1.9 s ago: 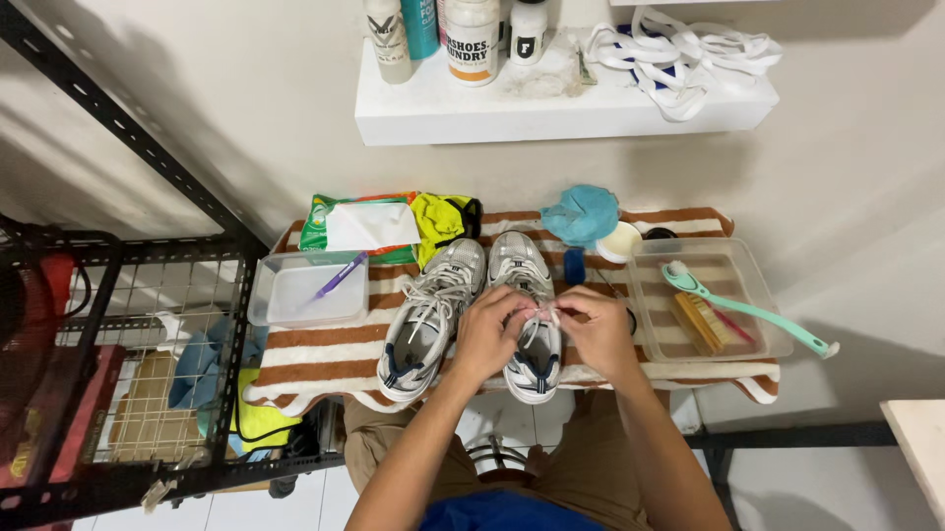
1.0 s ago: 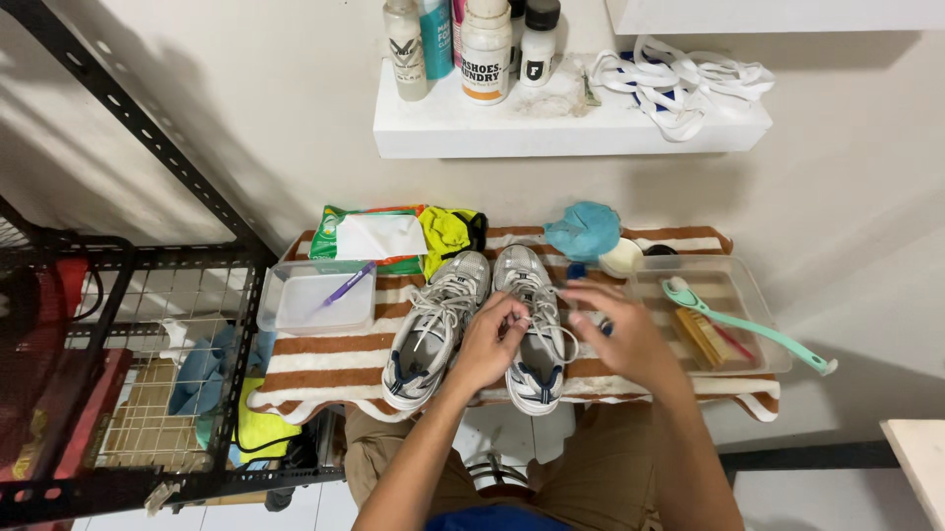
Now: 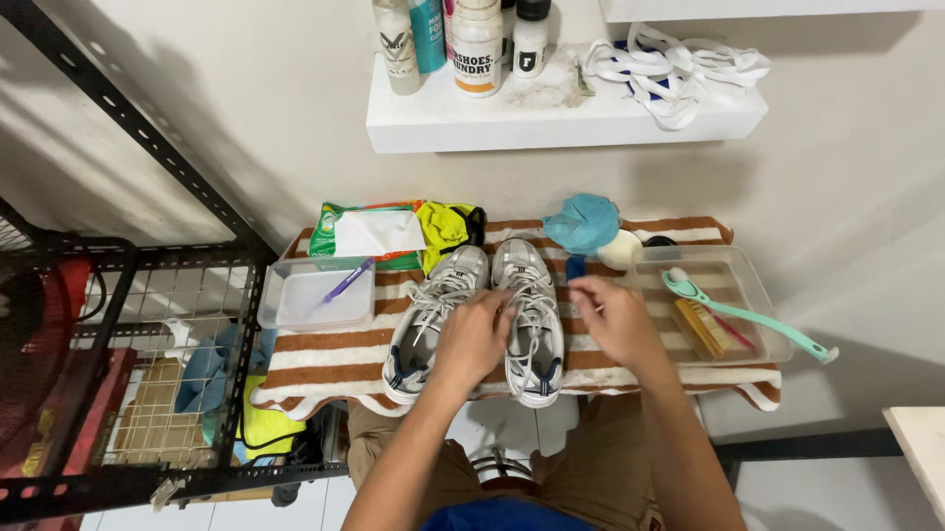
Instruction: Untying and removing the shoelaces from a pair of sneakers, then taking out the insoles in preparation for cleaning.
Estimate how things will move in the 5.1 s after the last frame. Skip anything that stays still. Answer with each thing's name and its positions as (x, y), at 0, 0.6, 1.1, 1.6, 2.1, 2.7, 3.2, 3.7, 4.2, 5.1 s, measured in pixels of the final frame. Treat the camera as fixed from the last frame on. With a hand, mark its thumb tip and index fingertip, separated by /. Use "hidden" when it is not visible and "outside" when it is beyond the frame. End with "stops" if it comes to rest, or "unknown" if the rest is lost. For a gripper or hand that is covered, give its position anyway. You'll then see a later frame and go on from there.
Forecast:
white shoelace: (529, 313) (531, 301) (536, 291) (539, 298) (542, 294) (541, 289) (533, 301) stops
left hand: (515, 316)/(519, 302) (514, 314)/(510, 311) (514, 316)/(511, 314) (519, 316)/(515, 312) (519, 315)/(514, 312) (514, 310)/(511, 309) (519, 299)/(520, 302) (503, 252)/(507, 288) (476, 262)/(490, 278) (497, 325)/(500, 333)
right hand: (576, 296)/(565, 287) (545, 295)/(547, 267) (559, 250)/(556, 237) (567, 258)/(555, 264) (571, 275)/(562, 281) (593, 269)/(589, 275) (549, 323)/(552, 289) (560, 319)/(560, 290) (557, 323)/(553, 299) (560, 329)/(578, 333)

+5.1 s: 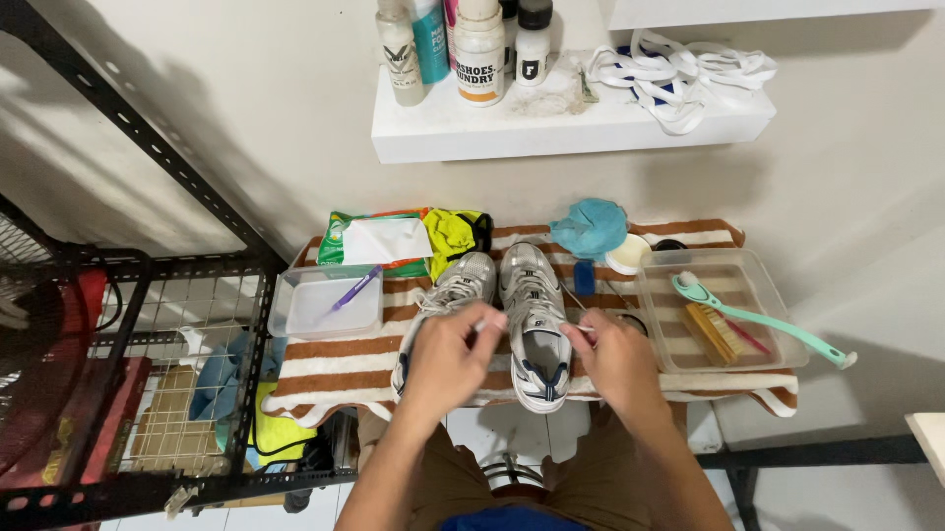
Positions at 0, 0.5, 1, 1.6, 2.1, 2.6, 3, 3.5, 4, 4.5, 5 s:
white shoelace: (533, 305) (533, 317) (529, 301) (530, 300) (536, 298) (539, 298) (543, 298) (561, 279) (547, 287) (557, 294) (561, 282)
left hand: (501, 333)/(505, 340) (524, 310)/(521, 312) (529, 319)/(520, 306) (522, 311)/(520, 297) (528, 317)/(523, 298) (533, 316)/(528, 294) (533, 320)/(530, 299) (540, 329)/(526, 299) stops
right hand: (567, 334)/(585, 338) (559, 301)/(556, 295) (536, 311)/(532, 304) (532, 304)/(538, 305) (545, 291)/(550, 291) (553, 293)/(542, 292) (570, 265)/(551, 290) (632, 226)/(607, 236) (557, 296)/(546, 278) (592, 249)/(588, 255) (602, 240)/(589, 243)

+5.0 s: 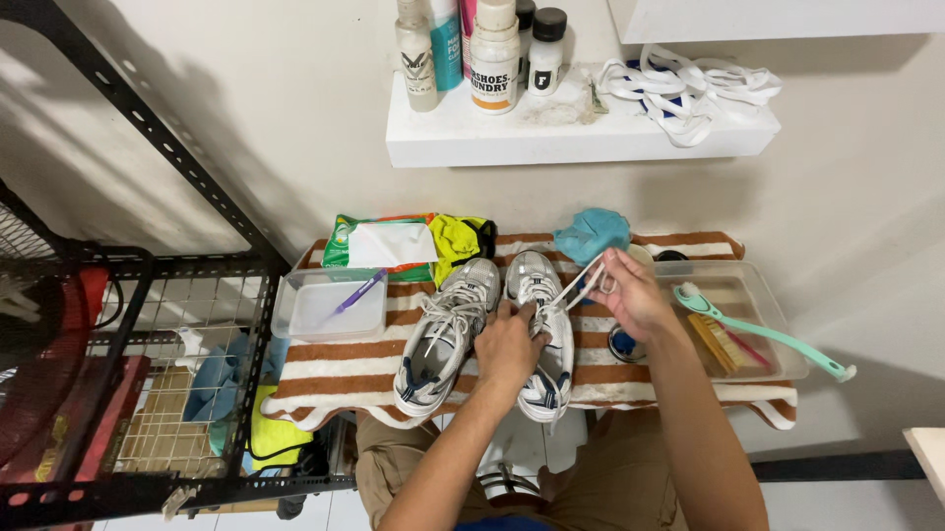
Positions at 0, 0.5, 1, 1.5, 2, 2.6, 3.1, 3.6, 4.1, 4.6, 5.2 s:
white shoelace: (567, 292) (560, 288) (547, 308) (550, 304) (545, 302) (530, 293) (535, 292) (542, 309) (543, 313) (533, 306) (536, 304)
left hand: (548, 339)/(533, 309) (550, 335)/(534, 308) (538, 315)/(535, 306) (537, 315)/(538, 313) (531, 306)/(536, 312) (456, 235)/(471, 268) (470, 263)/(484, 278) (510, 304)/(519, 309) (537, 308)/(528, 309) (522, 324)/(522, 302) (530, 330)/(522, 301)
right hand: (609, 252)/(596, 254) (591, 237)/(604, 253) (557, 326)/(570, 312) (568, 324)/(566, 313) (554, 333)/(560, 324) (566, 332)/(573, 336) (562, 334)/(570, 334) (571, 322)/(577, 328) (561, 302)/(558, 303) (546, 307)/(551, 316) (542, 300)/(546, 305)

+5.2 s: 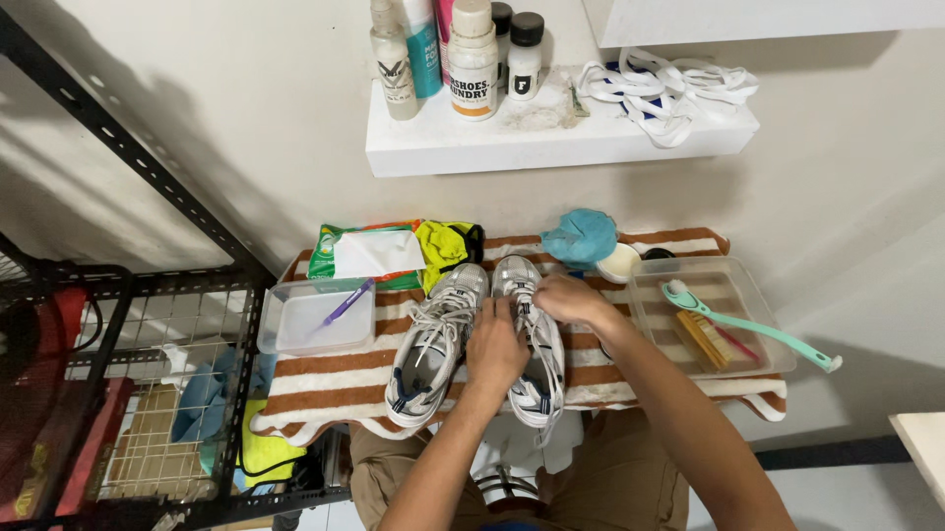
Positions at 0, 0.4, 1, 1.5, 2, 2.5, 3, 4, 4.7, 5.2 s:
white shoelace: (526, 307) (532, 309) (533, 309) (533, 310) (532, 312) (537, 308) (534, 307) (580, 270) (536, 297) (536, 300)
left hand: (521, 335)/(512, 305) (523, 332)/(513, 304) (521, 338)/(512, 307) (530, 336)/(514, 309) (516, 335)/(513, 307) (508, 330)/(511, 305) (505, 332)/(504, 305) (509, 330)/(507, 300) (527, 315)/(515, 300) (526, 305)/(521, 311)
right hand: (531, 303)/(536, 307) (540, 300)/(534, 310) (540, 310)/(535, 315) (534, 302)/(527, 305) (534, 310)/(528, 309) (548, 290)/(532, 287) (560, 318)/(546, 296) (690, 188)/(704, 219) (540, 312)/(551, 322) (552, 314)/(564, 329)

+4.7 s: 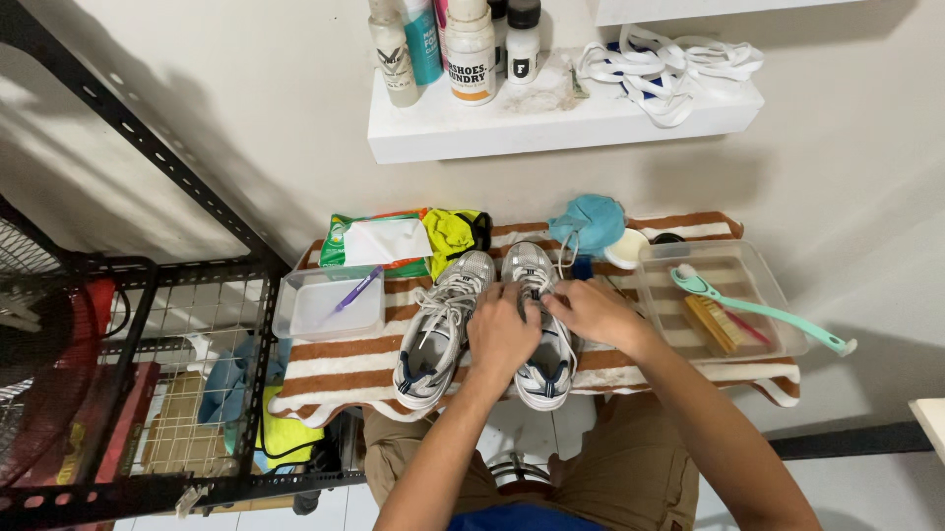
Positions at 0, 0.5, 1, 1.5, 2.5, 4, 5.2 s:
white shoelace: (540, 283) (541, 286) (537, 285) (535, 285) (506, 275) (530, 284) (534, 286)
left hand: (530, 301)/(520, 286) (530, 291)/(526, 297) (528, 280)/(525, 289) (527, 267)/(523, 283) (400, 223)/(430, 234) (523, 310)/(517, 282) (524, 318)/(515, 286)
right hand: (543, 297)/(556, 308) (557, 300)/(570, 315) (552, 308)/(557, 316) (551, 310)/(559, 312) (571, 302)/(577, 314) (547, 279)/(557, 304) (534, 278)/(531, 293)

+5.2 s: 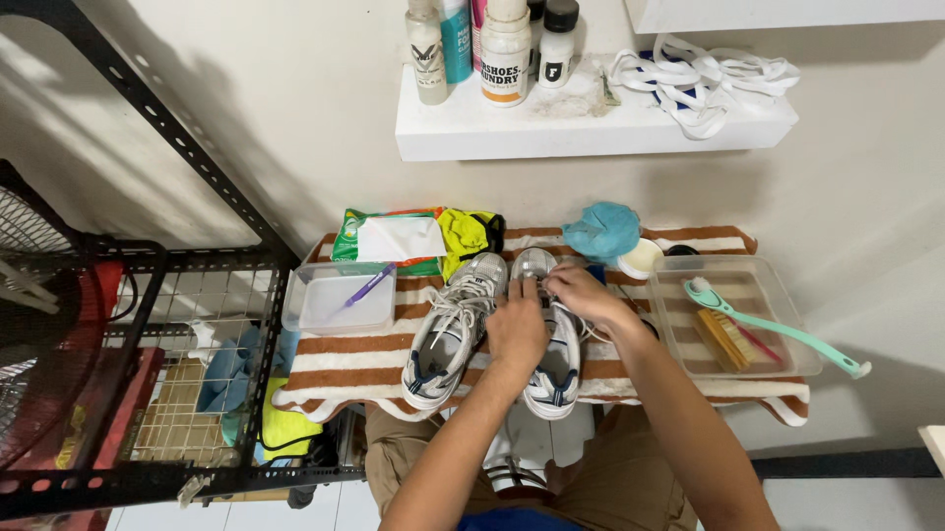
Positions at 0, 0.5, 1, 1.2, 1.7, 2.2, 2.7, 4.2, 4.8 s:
white shoelace: (549, 291) (567, 281) (586, 277) (585, 273) (585, 269) (577, 264) (555, 291) (567, 295) (551, 291)
left hand: (538, 322)/(530, 290) (526, 319)/(513, 296) (526, 323)/(510, 294) (517, 322)/(508, 297) (518, 324)/(512, 296) (535, 305)/(533, 297) (541, 315)/(537, 308) (558, 303)/(544, 303) (531, 259)/(538, 287)
right hand: (550, 283)/(545, 298) (596, 248)/(585, 253) (664, 215)/(650, 226) (659, 237)/(645, 244) (659, 202)/(666, 228) (664, 172)/(646, 196) (563, 331)/(582, 325) (570, 327)/(577, 315) (576, 323)/(580, 289)

